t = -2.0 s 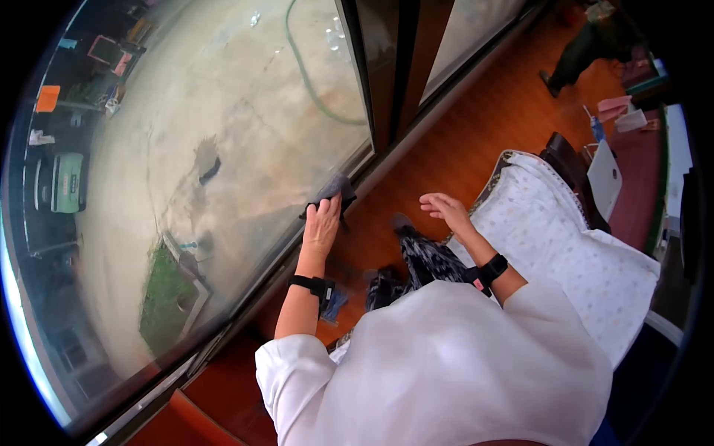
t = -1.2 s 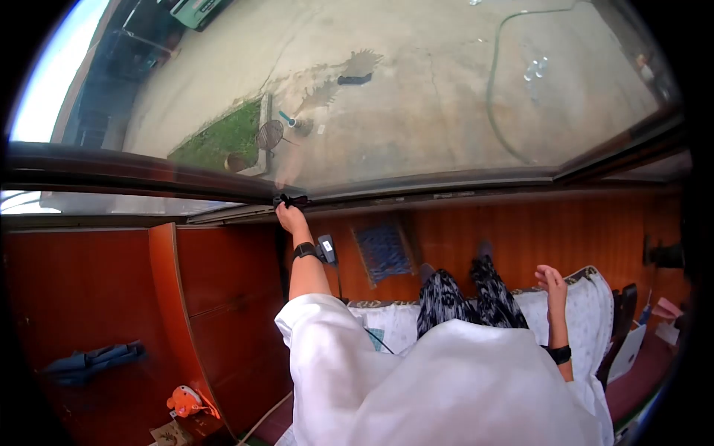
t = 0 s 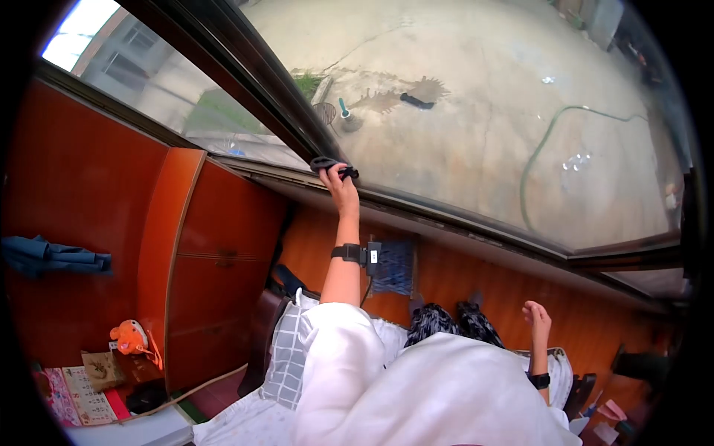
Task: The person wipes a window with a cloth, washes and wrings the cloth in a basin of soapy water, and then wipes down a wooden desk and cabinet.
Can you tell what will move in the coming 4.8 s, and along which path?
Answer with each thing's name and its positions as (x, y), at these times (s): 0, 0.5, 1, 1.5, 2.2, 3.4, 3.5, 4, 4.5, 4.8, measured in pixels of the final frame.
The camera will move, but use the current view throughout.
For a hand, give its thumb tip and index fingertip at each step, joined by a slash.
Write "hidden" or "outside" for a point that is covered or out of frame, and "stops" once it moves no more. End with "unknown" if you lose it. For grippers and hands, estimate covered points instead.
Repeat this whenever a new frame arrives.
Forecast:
dark gray cleaning cloth: (332, 168) outside (381, 181) (338, 45) outside (550, 191) (530, 222) hidden (576, 250) hidden
left hand: (348, 174)/(344, 165) (210, 9)/outside (391, 191)/(375, 165) (369, 91)/(383, 46) (375, 9)/outside (533, 200)/(560, 208) (512, 226)/(532, 228) unknown
right hand: (535, 304)/(529, 301) (540, 295)/(535, 290) (522, 293)/(516, 291) (527, 303)/(522, 300) (532, 307)/(527, 304) (533, 350)/(528, 348) (529, 360)/(525, 359) (563, 347)/(558, 346) (548, 367)/(544, 366) (544, 378)/(540, 377)

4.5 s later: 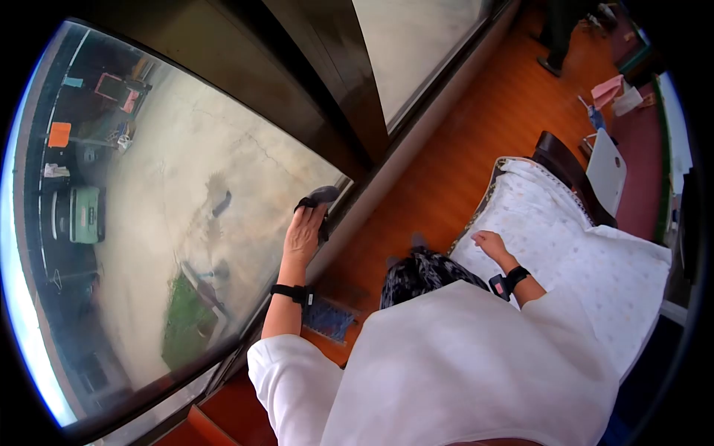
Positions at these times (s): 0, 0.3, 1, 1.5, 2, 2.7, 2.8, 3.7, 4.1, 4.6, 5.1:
dark gray cleaning cloth: (319, 202) (155, 126) (252, 147) (267, 81) (357, 157) (359, 187) (347, 203) (404, 146) (266, 102) (241, 80) (175, 61)
left hand: (313, 226)/(325, 203) (164, 180)/(184, 120) (254, 186)/(273, 149) (285, 123)/(305, 82) (353, 184)/(361, 166) (357, 205)/(359, 195) (346, 220)/(348, 211) (378, 252)/(377, 218) (330, 275)/(323, 259) (326, 287)/(320, 276) (322, 277)/(317, 265)
right hand: (475, 237)/(474, 238) (494, 234)/(493, 236) (488, 239)/(487, 241) (464, 231)/(463, 232) (495, 256)/(492, 256) (504, 293)/(500, 295) (500, 293)/(497, 295) (398, 181)/(395, 156) (301, 130)/(262, 91) (280, 104)/(227, 72) (230, 87)/(166, 55)

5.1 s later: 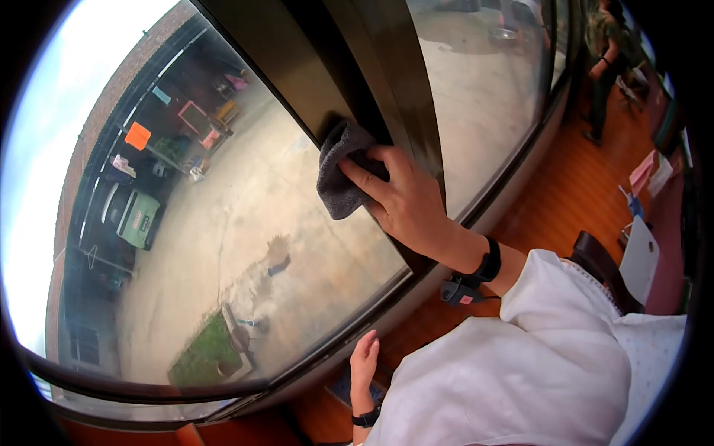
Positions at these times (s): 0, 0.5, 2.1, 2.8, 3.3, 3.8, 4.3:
dark gray cleaning cloth: (346, 169) (361, 189) hidden outside (429, 175) (425, 183) (417, 165)
left hand: (377, 342)/(374, 332) (376, 342)/(374, 332) (368, 319)/(365, 309) (388, 315)/(386, 305) (405, 322)/(406, 311) (417, 320)/(416, 310) (397, 345)/(396, 336)
right hand: (373, 196)/(348, 167) (382, 211)/(358, 185) unknown

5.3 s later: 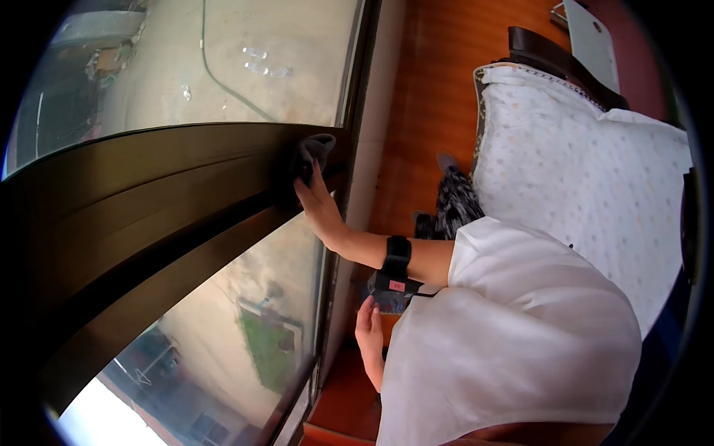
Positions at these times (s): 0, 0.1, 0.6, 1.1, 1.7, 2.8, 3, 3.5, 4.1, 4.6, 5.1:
dark gray cleaning cloth: (312, 156) (332, 144) (350, 110) (352, 143) (356, 110) outside outside outside outside outside outside
left hand: (376, 309)/(372, 299) (379, 305)/(375, 293) (404, 293)/(398, 284) (390, 268)/(385, 258) (374, 200)/(370, 187) outside outside outside outside unknown
right hand: (300, 179)/(315, 154) (320, 154)/(326, 147) (349, 106)/(353, 105) (352, 145)/(351, 147) (366, 104)/(360, 110) outside outside outside outside outside outside

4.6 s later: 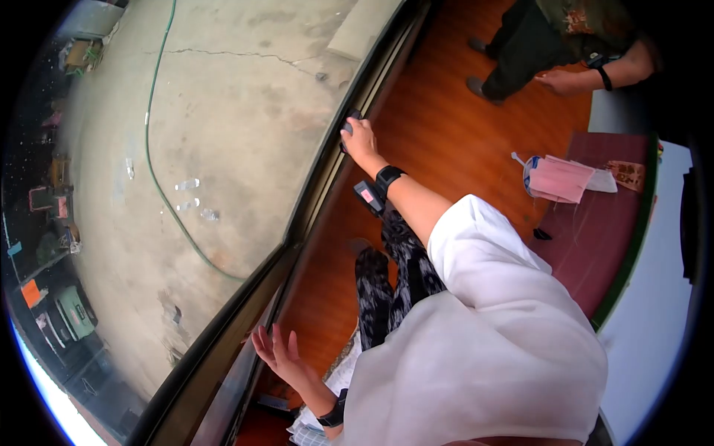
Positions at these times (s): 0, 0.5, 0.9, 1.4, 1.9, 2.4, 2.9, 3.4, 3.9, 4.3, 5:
dark gray cleaning cloth: (350, 128) (322, 188) (389, 57) (341, 194) (475, 143) (534, 98) (572, 109) (610, 107) (611, 105) (597, 96) (530, 142)
left hand: (275, 338)/(256, 332) (324, 316)/(302, 311) (386, 269)/(365, 271) (398, 234)/(376, 238) (472, 132)/(464, 132) (522, 78)/(526, 92) (576, 109)/(570, 108) (612, 112)/(610, 109) (613, 107)/(611, 107) (601, 98)/(595, 97) (536, 141)/(524, 137)
right hand: (344, 131)/(352, 118) (328, 199)/(330, 199) (393, 58)/(394, 59) (346, 186)/(331, 182) (488, 122)/(477, 124) (527, 98)/(522, 100) (576, 159)/(573, 156) (605, 151)/(602, 150) (612, 135)/(609, 134) (599, 112)/(596, 112) (526, 133)/(514, 135)

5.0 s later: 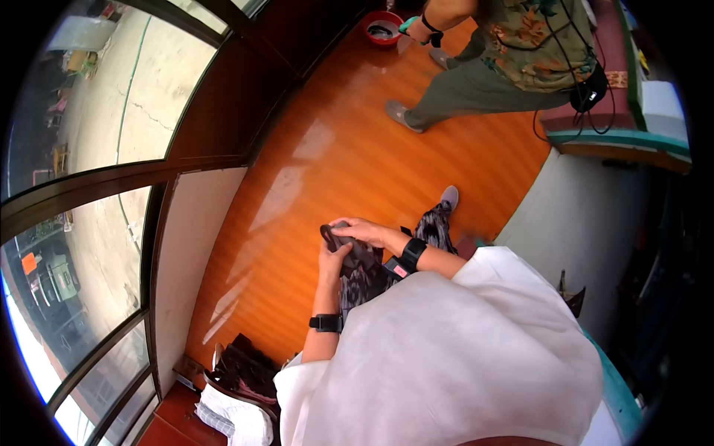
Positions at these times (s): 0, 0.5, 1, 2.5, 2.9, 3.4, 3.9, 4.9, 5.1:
dark gray cleaning cloth: (347, 242) (235, 243) (234, 273) (243, 281) (231, 222) (217, 223) (211, 238) (223, 216) (248, 213)
small green toy piece: hidden (346, 133) (346, 133) (346, 133) (415, 205) (522, 346) (492, 326) (416, 224) (416, 224)
left hand: (351, 242)/(341, 233) (237, 240)/(234, 235) (228, 262)/(230, 262) (250, 280)/(245, 278) (238, 221)/(236, 213) (223, 221)/(221, 211) (215, 237)/(211, 228) (232, 214)/(227, 205) (261, 208)/(253, 202)
right hand: (334, 231)/(331, 228) (310, 151)/(311, 154) (357, 204)/(357, 208) (360, 173)/(363, 168) (447, 259)/(453, 249) (518, 357)/(532, 358) (498, 324)/(511, 328) (427, 283)/(438, 284) (420, 263)/(429, 263)

